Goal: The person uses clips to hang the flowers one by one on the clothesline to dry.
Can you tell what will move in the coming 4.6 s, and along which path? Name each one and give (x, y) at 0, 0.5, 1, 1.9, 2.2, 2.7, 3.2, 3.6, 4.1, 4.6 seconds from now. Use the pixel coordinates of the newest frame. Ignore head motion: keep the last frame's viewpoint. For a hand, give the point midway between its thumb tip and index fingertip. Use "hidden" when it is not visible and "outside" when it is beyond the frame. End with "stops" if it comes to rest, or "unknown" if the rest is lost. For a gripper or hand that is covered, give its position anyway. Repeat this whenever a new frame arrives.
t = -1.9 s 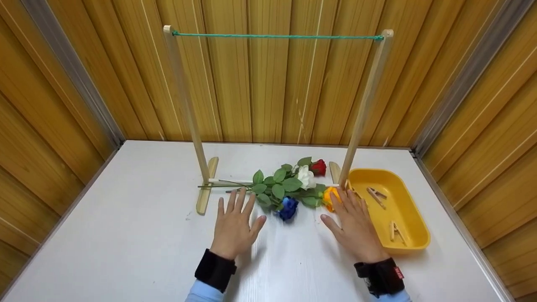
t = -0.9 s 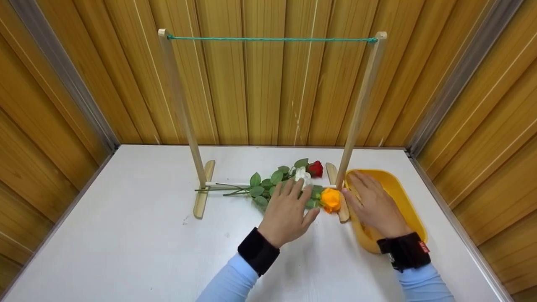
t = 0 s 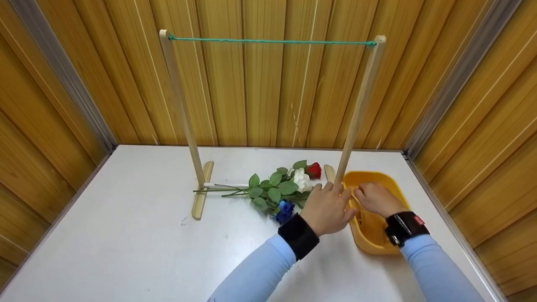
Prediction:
beige clip with hook: hidden hidden hidden (353, 178) (337, 186) (307, 209) (305, 214) (301, 211) stops
left hand: (357, 203) (363, 212) (364, 215) (333, 215) (319, 207) (304, 210) (303, 219) (301, 222) stops
right hand: (361, 195) (362, 201) (362, 204) (365, 190) (351, 196) (322, 215) (317, 214) (310, 214) (302, 216) (302, 215)

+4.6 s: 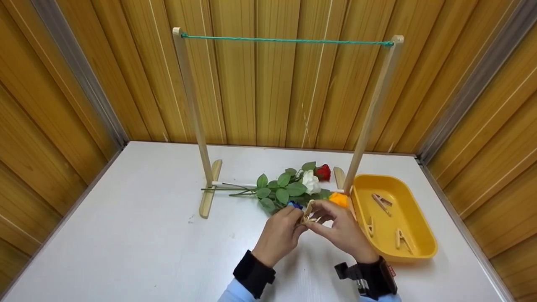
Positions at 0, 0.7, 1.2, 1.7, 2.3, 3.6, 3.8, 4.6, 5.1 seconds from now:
blue rose: (274, 206) (274, 206) (274, 206) (274, 206) (282, 205) (293, 199) (297, 209) (307, 226) (302, 226)
beige clip with hook: (309, 212) (311, 211) (316, 209) (320, 207) (321, 207) (328, 205) stops
left hand: (310, 227) (307, 225) (288, 212) (275, 206) (277, 200) (287, 207) (293, 217) (302, 233) (293, 225)
right hand: (310, 218) (313, 218) (316, 216) (321, 214) (322, 213) (330, 211) stops

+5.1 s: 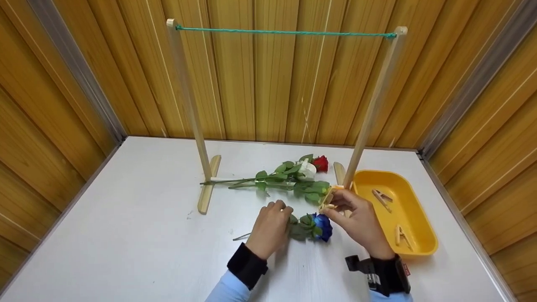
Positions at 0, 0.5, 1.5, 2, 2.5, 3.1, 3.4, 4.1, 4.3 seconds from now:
blue rose: (299, 227) (294, 228) (294, 227) (295, 223) (294, 226) (301, 217) (305, 206) (314, 181) (317, 166)
beige clip with hook: (327, 200) (327, 201) (327, 200) (328, 200) (330, 199) (331, 200) (332, 197) (351, 144) (361, 119)
left hand: (292, 222) (269, 226) (265, 232) (272, 214) (285, 196) (302, 187) (314, 178) (324, 152) (327, 140)
right hand: (328, 208) (327, 208) (329, 207) (330, 207) (331, 205) (334, 205) (335, 202) (354, 152) (362, 130)

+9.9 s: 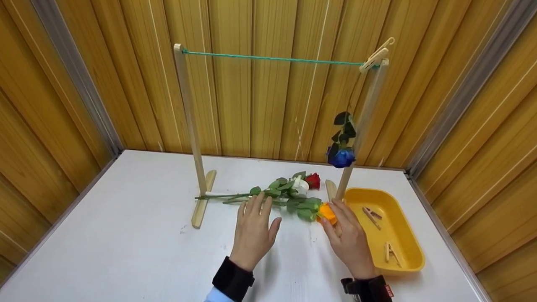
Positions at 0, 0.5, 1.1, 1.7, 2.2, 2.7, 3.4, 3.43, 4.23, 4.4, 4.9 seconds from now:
beige clip with hook: hidden hidden hidden (361, 239) (361, 239) (355, 228) (345, 209) (343, 209) (316, 220) stops
left hand: (280, 210) (288, 216) (307, 226) (342, 238) (355, 249) (347, 246) (323, 229) (322, 228) (319, 224) (319, 225) (320, 229)
right hand: (330, 213) (336, 215) (361, 218) (374, 234) (362, 238) (366, 242) (346, 218) (345, 217) (316, 230) (316, 228) (319, 224)

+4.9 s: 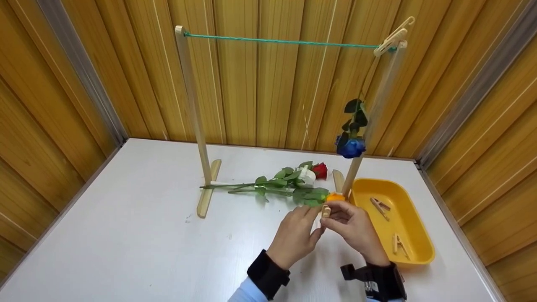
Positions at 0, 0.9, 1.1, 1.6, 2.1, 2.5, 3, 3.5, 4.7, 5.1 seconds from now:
orange rose: (302, 195) (302, 195) (302, 196) (301, 200) (297, 208) (293, 212) (288, 208) (280, 195) (275, 190) (280, 173)
beige clip with hook: (326, 213) (343, 206) (345, 205) (344, 205) (342, 206) (340, 206) (339, 207) (338, 207) (337, 207) (343, 181)
left hand: (327, 220) (290, 203) (288, 202) (286, 203) (283, 212) (279, 217) (274, 208) (275, 192) (283, 187) (291, 169)
right hand: (326, 215) (345, 207) (346, 206) (344, 207) (343, 207) (341, 207) (339, 208) (340, 208) (339, 207) (343, 184)

